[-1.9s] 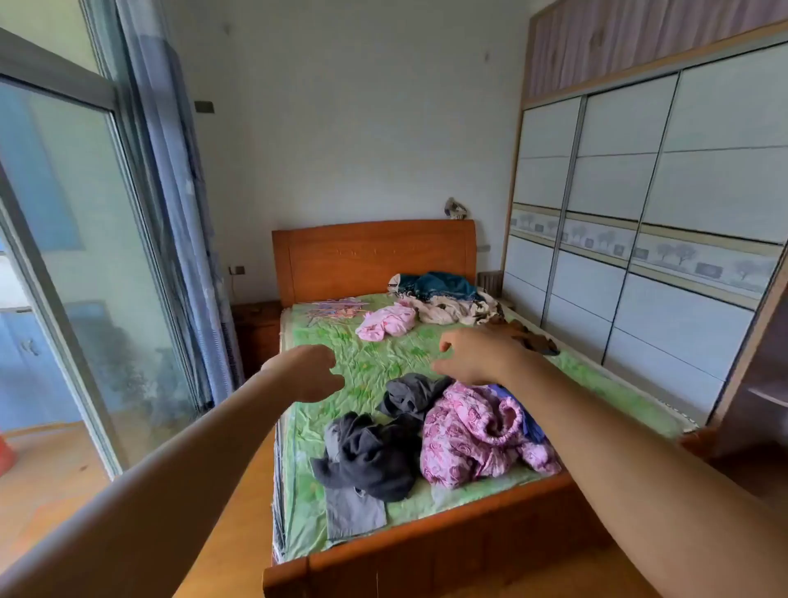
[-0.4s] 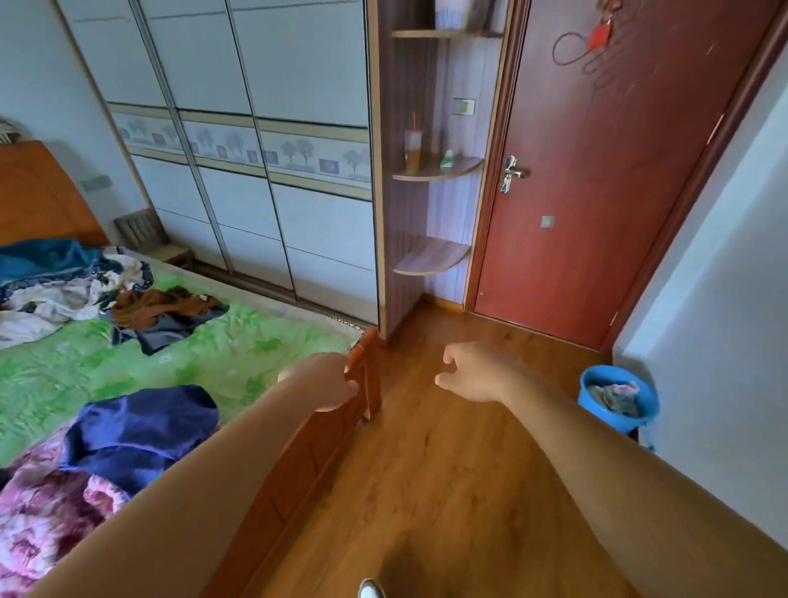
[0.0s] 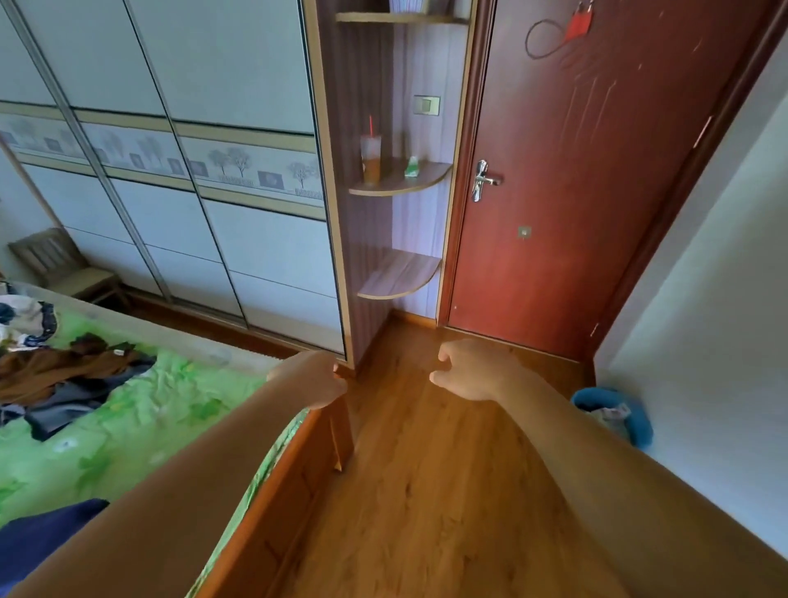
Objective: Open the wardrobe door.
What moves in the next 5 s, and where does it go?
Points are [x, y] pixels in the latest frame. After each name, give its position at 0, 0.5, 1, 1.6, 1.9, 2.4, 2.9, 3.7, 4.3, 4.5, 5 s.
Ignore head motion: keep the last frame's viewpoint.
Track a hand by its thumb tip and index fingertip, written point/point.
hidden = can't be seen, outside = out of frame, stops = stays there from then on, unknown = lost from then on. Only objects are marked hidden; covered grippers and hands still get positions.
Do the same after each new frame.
left hand: [343, 376]/[338, 363] [370, 287]/[360, 286] [322, 257]/[316, 265] [267, 235]/[257, 241] [246, 230]/[235, 235] [184, 217]/[174, 222] [179, 207]/[174, 212] [211, 208]/[217, 211] [215, 179]/[221, 180] [214, 162]/[221, 161] [202, 104]/[209, 102]
right hand: [432, 372]/[444, 361] [429, 266]/[433, 266] [361, 233]/[359, 231] [291, 210]/[290, 211] [271, 205]/[270, 206] [216, 200]/[218, 203] [213, 195]/[216, 197] [230, 202]/[243, 204] [238, 175]/[251, 177] [236, 154]/[251, 153] [228, 102]/[242, 97]

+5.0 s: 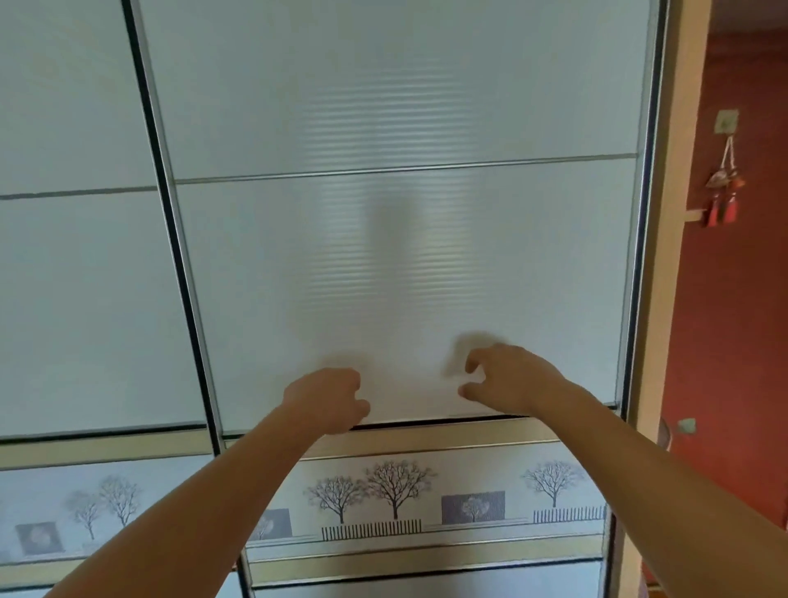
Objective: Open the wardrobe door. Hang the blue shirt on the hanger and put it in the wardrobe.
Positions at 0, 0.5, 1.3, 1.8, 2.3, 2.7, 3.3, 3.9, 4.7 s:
white sliding wardrobe door with tree pattern: [419, 376] [415, 369] [312, 372] [249, 369] [193, 366] [150, 357] [84, 371] [97, 378] [99, 418]
left hand: [365, 398]/[357, 383] [372, 335]/[366, 277] [306, 302]/[294, 215] [247, 302]/[208, 220] [290, 230]/[244, 184] [313, 211]/[267, 153] [215, 217]/[165, 163] [214, 248]/[168, 200] outside
right hand: [460, 386]/[467, 365] [458, 356]/[463, 283] [432, 272]/[442, 253] [426, 227]/[452, 215] [356, 322]/[367, 321] [289, 362]/[305, 365] [209, 379]/[247, 345] [219, 403]/[239, 381] [158, 589]/[153, 570]

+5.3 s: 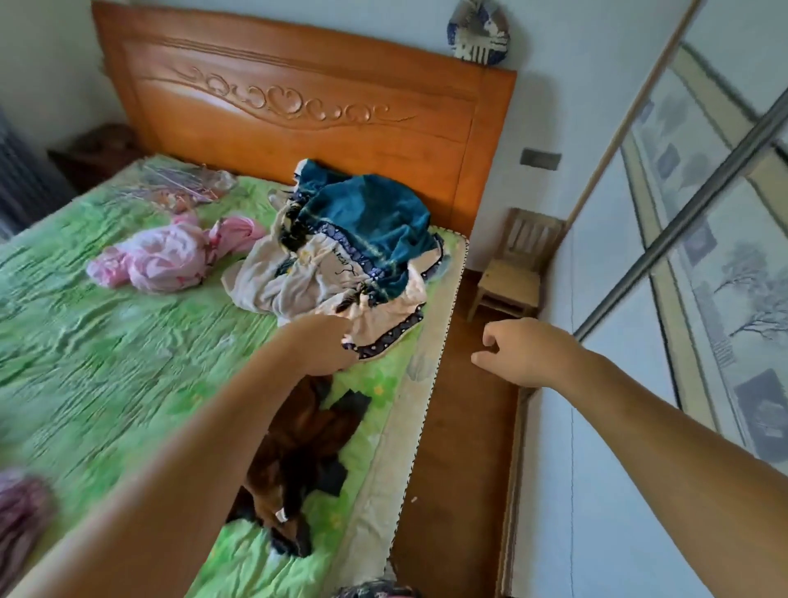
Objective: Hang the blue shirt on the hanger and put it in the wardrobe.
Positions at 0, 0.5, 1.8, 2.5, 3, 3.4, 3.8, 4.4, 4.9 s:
left hand: [355, 351]/[350, 329] outside unknown
right hand: [471, 353]/[487, 348] [238, 505]/[258, 476] unknown

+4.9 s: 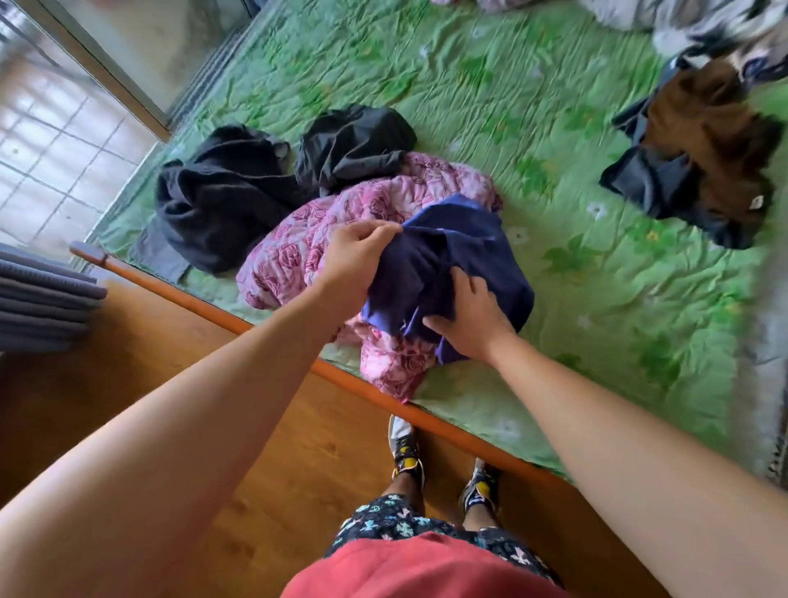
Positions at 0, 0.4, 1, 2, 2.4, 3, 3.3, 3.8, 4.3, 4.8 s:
blue button-up shirt: [446, 269] [462, 144] [531, 117] [520, 132] [568, 72] [567, 21] [746, 105] [684, 30] [708, 99] [709, 103]
left hand: [397, 230]/[403, 236] outside [502, 12]/[493, 36] outside outside unknown
right hand: [424, 317]/[454, 272] [461, 190]/[490, 163] outside outside unknown

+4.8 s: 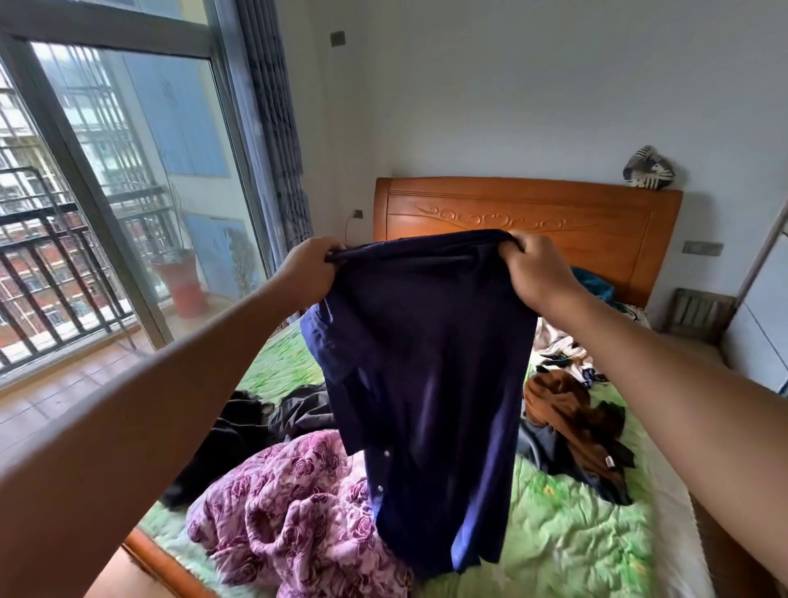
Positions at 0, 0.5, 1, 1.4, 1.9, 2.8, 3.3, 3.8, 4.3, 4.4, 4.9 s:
blue button-up shirt: [431, 382] [386, 419] [405, 395] [410, 393] [390, 409] [539, 550] hidden hidden outside outside outside
left hand: [331, 264]/[343, 270] [370, 247]/[383, 247] [394, 320]/[396, 305] [369, 317]/[376, 303] [403, 324]/[417, 307] [490, 388]/[524, 379] unknown
right hand: [502, 243]/[493, 258] [370, 333]/[395, 262] [404, 252]/[392, 246] [442, 283]/[442, 267] [468, 312]/[451, 309] outside unknown

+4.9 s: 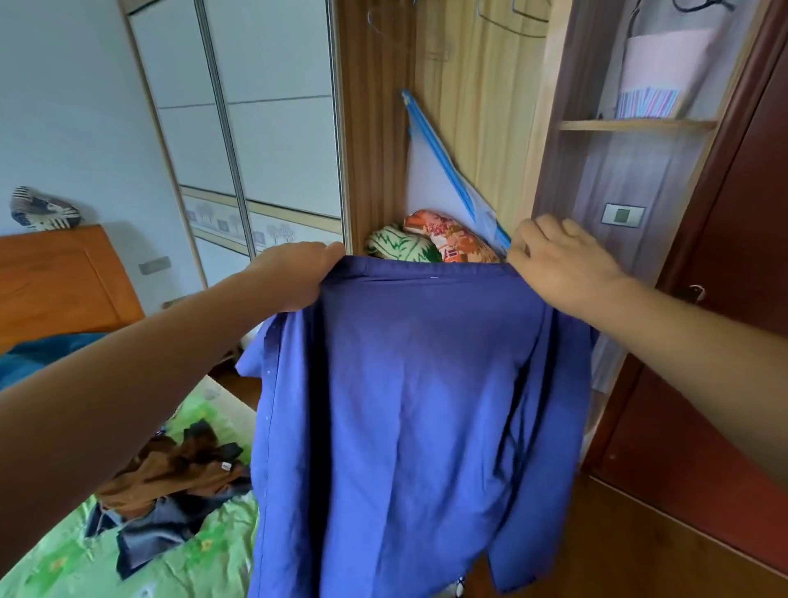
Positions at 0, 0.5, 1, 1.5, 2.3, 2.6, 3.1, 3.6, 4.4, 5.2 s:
blue button-up shirt: [412, 419] [459, 367] [491, 329] [477, 307] [419, 272] [420, 265] [428, 253] [445, 235] [439, 186] [422, 254]
left hand: [307, 276]/[327, 262] [372, 257]/[378, 244] [406, 244]/[409, 241] [393, 240]/[394, 237] [350, 207]/[352, 206] [366, 204]/[374, 201] [401, 195]/[395, 189] [421, 160]/[424, 155] [401, 111]/[403, 105] [402, 220]/[397, 219]
right hand: [553, 260]/[536, 253] [573, 248]/[570, 246] [560, 238]/[549, 232] [533, 234]/[523, 232] [453, 201]/[456, 193] [472, 200]/[470, 198] [482, 197]/[486, 200] [504, 177]/[510, 174] [481, 118]/[485, 121] [446, 224]/[445, 221]

